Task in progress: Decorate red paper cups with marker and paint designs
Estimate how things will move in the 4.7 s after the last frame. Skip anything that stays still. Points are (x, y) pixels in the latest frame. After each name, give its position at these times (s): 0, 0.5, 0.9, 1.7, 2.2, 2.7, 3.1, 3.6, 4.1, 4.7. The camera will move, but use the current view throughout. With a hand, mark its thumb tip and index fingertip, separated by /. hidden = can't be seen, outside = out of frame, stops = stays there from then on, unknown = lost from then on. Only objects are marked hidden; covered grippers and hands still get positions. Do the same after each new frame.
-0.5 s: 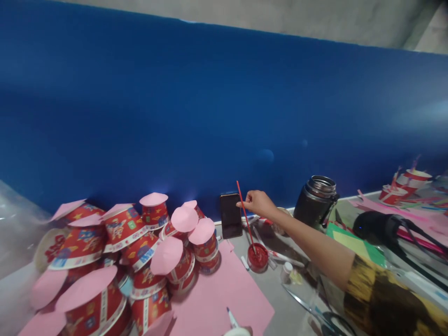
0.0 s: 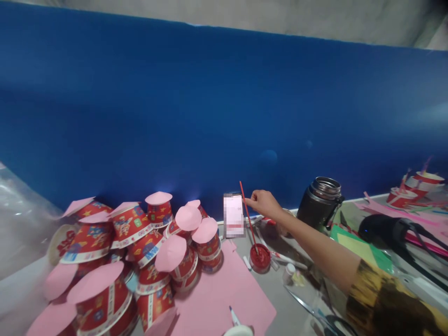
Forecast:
white marker with blue ends: hidden outside outside (314, 298) outside outside outside outside outside outside
right hand: (245, 199)/(253, 205) outside/(255, 332) outside (305, 304)/(290, 292) outside outside outside outside outside outside

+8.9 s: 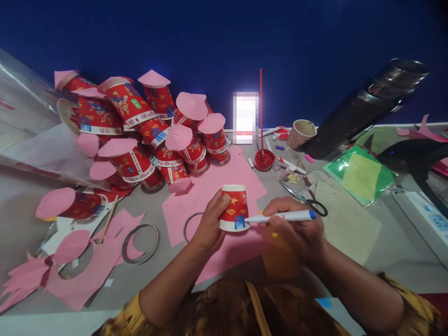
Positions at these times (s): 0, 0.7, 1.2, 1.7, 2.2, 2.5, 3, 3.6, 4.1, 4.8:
white marker with blue ends: (280, 217) (278, 222) (278, 221) (277, 220) (285, 197) (285, 204) (282, 218) (278, 225) stops
right hand: (267, 216)/(264, 222) (263, 221)/(261, 230) (264, 219)/(263, 230) (266, 217)/(265, 229) (277, 194)/(274, 205) (272, 199)/(271, 205) (263, 219)/(263, 222) (260, 223)/(258, 227) stops

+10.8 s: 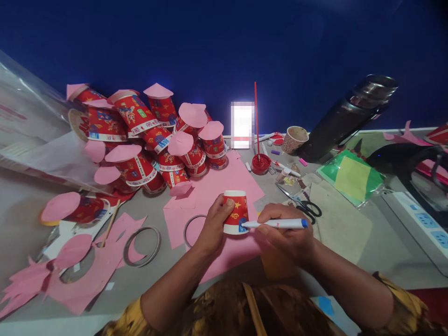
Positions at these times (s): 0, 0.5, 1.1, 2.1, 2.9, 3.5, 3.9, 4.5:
white marker with blue ends: (275, 224) (275, 225) (277, 221) (276, 223) (273, 224) (279, 220) (285, 201) (278, 203)
right hand: (259, 221)/(258, 229) (257, 224)/(257, 231) (260, 220)/(259, 226) (259, 221)/(259, 229) (257, 224)/(256, 230) (262, 220)/(263, 226) (276, 196)/(273, 203) (270, 197)/(270, 204)

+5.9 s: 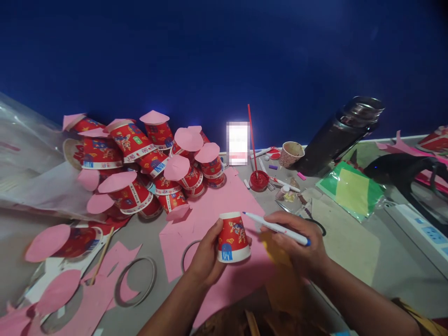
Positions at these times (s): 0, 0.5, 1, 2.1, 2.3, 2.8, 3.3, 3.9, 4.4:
red paper cup with blue drawing: (233, 237) (234, 239) (239, 242) stops
white marker with blue ends: (277, 228) (291, 222) (284, 238) stops
left hand: (225, 215)/(238, 222) (228, 218)/(236, 224) (234, 225)/(241, 224) (237, 228)/(244, 223) stops
right hand: (269, 234)/(262, 222) (282, 226)/(283, 225) (270, 234)/(266, 236) (268, 234)/(263, 238) (267, 234)/(263, 237) (269, 236)/(264, 241) (268, 235)/(263, 239) (269, 238)/(264, 245) (268, 235)/(263, 240)

